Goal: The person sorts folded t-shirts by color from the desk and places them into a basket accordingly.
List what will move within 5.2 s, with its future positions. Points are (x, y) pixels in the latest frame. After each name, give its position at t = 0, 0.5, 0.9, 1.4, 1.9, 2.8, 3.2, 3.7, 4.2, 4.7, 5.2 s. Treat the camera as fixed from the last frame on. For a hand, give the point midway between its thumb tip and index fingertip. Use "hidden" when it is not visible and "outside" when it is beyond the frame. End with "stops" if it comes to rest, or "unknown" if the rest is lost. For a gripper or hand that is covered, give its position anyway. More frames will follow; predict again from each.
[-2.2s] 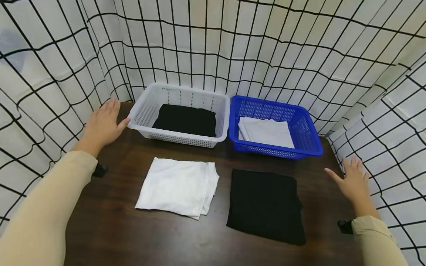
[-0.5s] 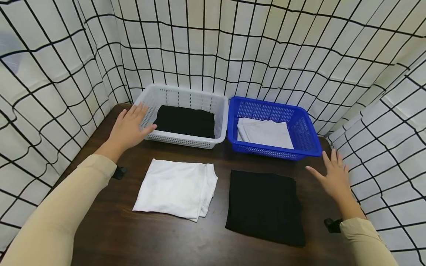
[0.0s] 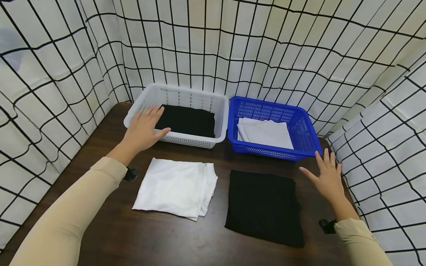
left hand: (159, 120) (171, 123) unknown

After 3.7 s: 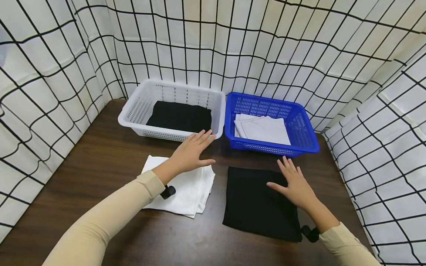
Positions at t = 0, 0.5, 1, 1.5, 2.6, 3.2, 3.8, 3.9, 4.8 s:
left hand: (207, 148) (213, 155) (216, 166) (218, 173) (223, 177) (223, 175) (224, 176) (224, 176) (227, 179)
right hand: (264, 171) (265, 177) (265, 183) (267, 185) (282, 187) (289, 182) (287, 180) (287, 179) (275, 189)

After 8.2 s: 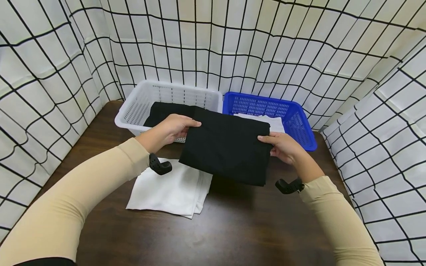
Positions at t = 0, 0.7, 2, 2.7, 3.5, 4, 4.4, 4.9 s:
folded black t-shirt: (228, 146) (218, 127) (194, 107) (186, 99) (182, 102) (181, 106) (181, 109) (180, 113)
left hand: (192, 124) (185, 109) (164, 90) (153, 82) (150, 87) (150, 94) (151, 99) (148, 103)
right hand: (249, 138) (239, 120) (217, 100) (207, 92) (202, 97) (201, 103) (200, 107) (201, 109)

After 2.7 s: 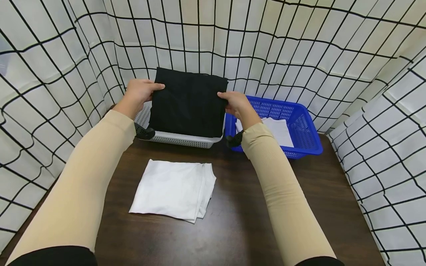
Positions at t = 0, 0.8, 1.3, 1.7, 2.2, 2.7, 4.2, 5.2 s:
folded black t-shirt: (189, 102) (185, 105) (184, 109) (184, 112) (183, 116) stops
left hand: (157, 85) (153, 90) (153, 97) (155, 102) (152, 106) (141, 111) (127, 130) (131, 152)
right hand: (210, 95) (205, 100) (205, 106) (204, 109) (204, 112) (204, 113) (218, 158) (213, 181)

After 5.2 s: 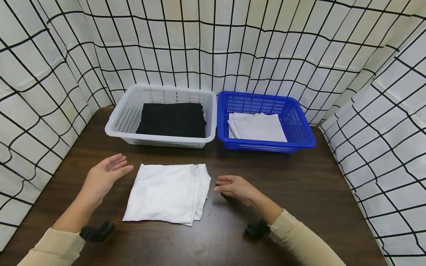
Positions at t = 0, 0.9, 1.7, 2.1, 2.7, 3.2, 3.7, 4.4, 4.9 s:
folded white t-shirt: (168, 193) (168, 193) (168, 193) (168, 193) (167, 193) (168, 193) (174, 193) (184, 187) (191, 180)
left hand: (120, 158) (120, 175) (128, 176) (130, 177) (133, 182) (138, 184) (144, 183) (153, 175) (159, 169)
right hand: (208, 182) (204, 186) (202, 183) (199, 183) (190, 182) (190, 182) (196, 183) (207, 178) (215, 172)

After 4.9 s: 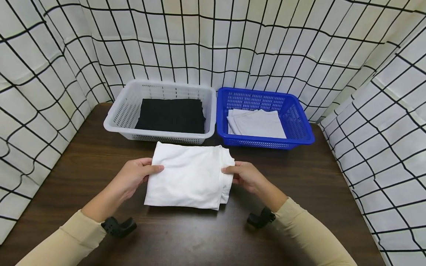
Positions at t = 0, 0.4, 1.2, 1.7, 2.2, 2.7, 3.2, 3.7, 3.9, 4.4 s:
folded white t-shirt: (190, 176) (197, 167) (214, 144) (224, 133) (234, 120) (241, 109) (249, 103) (253, 107) (255, 110) (258, 113)
left hand: (158, 164) (164, 156) (180, 134) (192, 121) (201, 108) (210, 98) (216, 92) (221, 97) (224, 99) (228, 109)
right hand: (214, 168) (221, 160) (237, 139) (246, 128) (253, 116) (260, 106) (266, 102) (268, 103) (268, 103) (272, 104)

